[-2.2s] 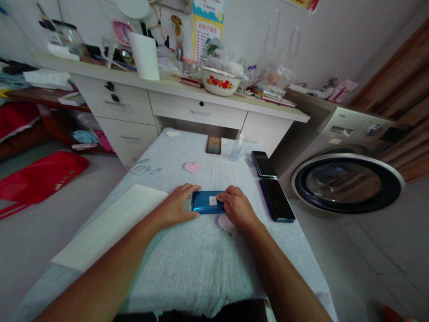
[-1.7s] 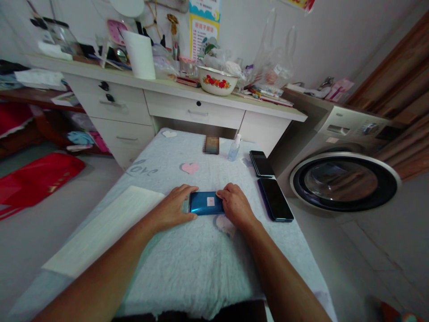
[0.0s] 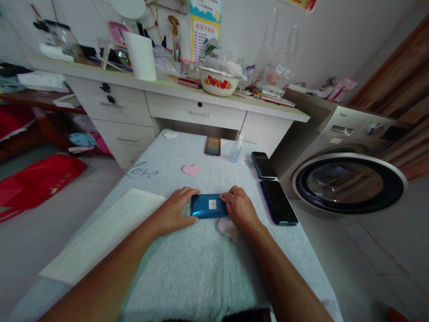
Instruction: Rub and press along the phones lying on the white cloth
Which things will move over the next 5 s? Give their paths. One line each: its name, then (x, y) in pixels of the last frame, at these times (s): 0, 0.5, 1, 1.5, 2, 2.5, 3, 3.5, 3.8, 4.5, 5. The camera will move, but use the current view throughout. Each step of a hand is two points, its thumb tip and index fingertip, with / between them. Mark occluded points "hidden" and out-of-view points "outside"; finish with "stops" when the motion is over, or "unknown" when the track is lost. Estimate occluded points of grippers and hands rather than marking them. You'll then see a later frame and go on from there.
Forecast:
right hand: (226, 199)/(220, 200) (237, 198)/(230, 200) (242, 198)/(236, 200) (240, 199)/(236, 202) (229, 203)/(223, 204) (222, 207)/(215, 207) (220, 205)/(213, 205) (222, 211)/(217, 214) (221, 203)/(215, 205) (223, 197)/(216, 198) (231, 196)/(226, 199)

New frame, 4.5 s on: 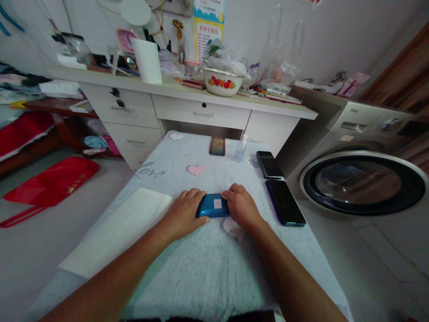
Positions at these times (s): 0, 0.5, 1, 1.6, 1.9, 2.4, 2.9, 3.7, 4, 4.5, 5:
right hand: (228, 197)/(221, 198) (236, 196)/(231, 199) (239, 195)/(234, 198) (223, 203)/(216, 202) (223, 198)/(216, 198) (231, 194)/(226, 196) (237, 193)/(232, 195) (226, 195)/(219, 193) (237, 192)/(233, 192) (244, 190)/(241, 192) (231, 193)/(225, 193)

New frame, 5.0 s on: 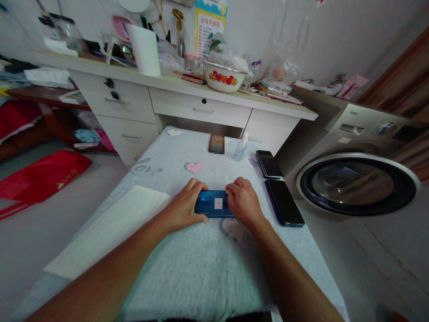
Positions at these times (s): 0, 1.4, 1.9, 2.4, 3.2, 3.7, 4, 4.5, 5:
right hand: (231, 192)/(225, 193) (243, 192)/(239, 194) (248, 192)/(246, 195) (248, 193)/(247, 197) (251, 201)/(248, 207) (246, 189)/(242, 192) (239, 189)/(235, 191) (221, 193)/(216, 193) (226, 192)/(222, 193)

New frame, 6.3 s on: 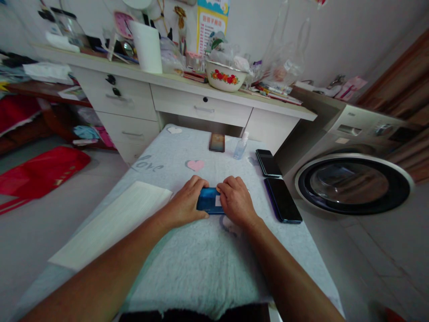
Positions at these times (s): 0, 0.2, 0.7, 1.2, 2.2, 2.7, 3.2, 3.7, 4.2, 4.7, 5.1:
right hand: (221, 191)/(216, 191) (219, 193)/(214, 192) (230, 189)/(227, 191) (243, 188)/(241, 192) (246, 189)/(245, 194) (246, 191)/(247, 194) (247, 191)/(249, 194) (248, 194)/(247, 197) (243, 190)/(241, 194) (230, 194)/(227, 197) (221, 199)/(214, 197)

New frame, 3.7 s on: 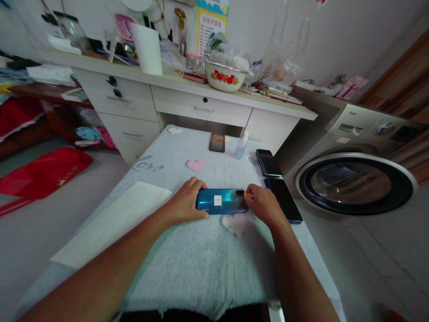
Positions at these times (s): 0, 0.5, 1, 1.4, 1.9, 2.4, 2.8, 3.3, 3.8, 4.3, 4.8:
right hand: (248, 193)/(247, 197) (242, 190)/(241, 194) (229, 194)/(227, 197) (220, 199)/(214, 197) (222, 198)/(216, 196) (224, 195)/(222, 197) (227, 196)/(222, 196) (228, 193)/(225, 194) (225, 197)/(220, 198) (223, 200)/(219, 198) (229, 197)/(223, 197)

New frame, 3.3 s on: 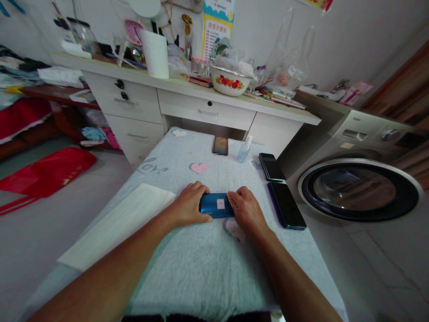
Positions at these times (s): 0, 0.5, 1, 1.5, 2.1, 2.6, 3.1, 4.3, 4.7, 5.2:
right hand: (232, 197)/(228, 198) (229, 201)/(223, 202) (226, 204)/(223, 201) (232, 201)/(226, 200) (233, 200)/(229, 202) (237, 199)/(233, 201) (238, 202)/(235, 206) (245, 199)/(240, 201) (237, 201)/(232, 202) (248, 197)/(244, 202)

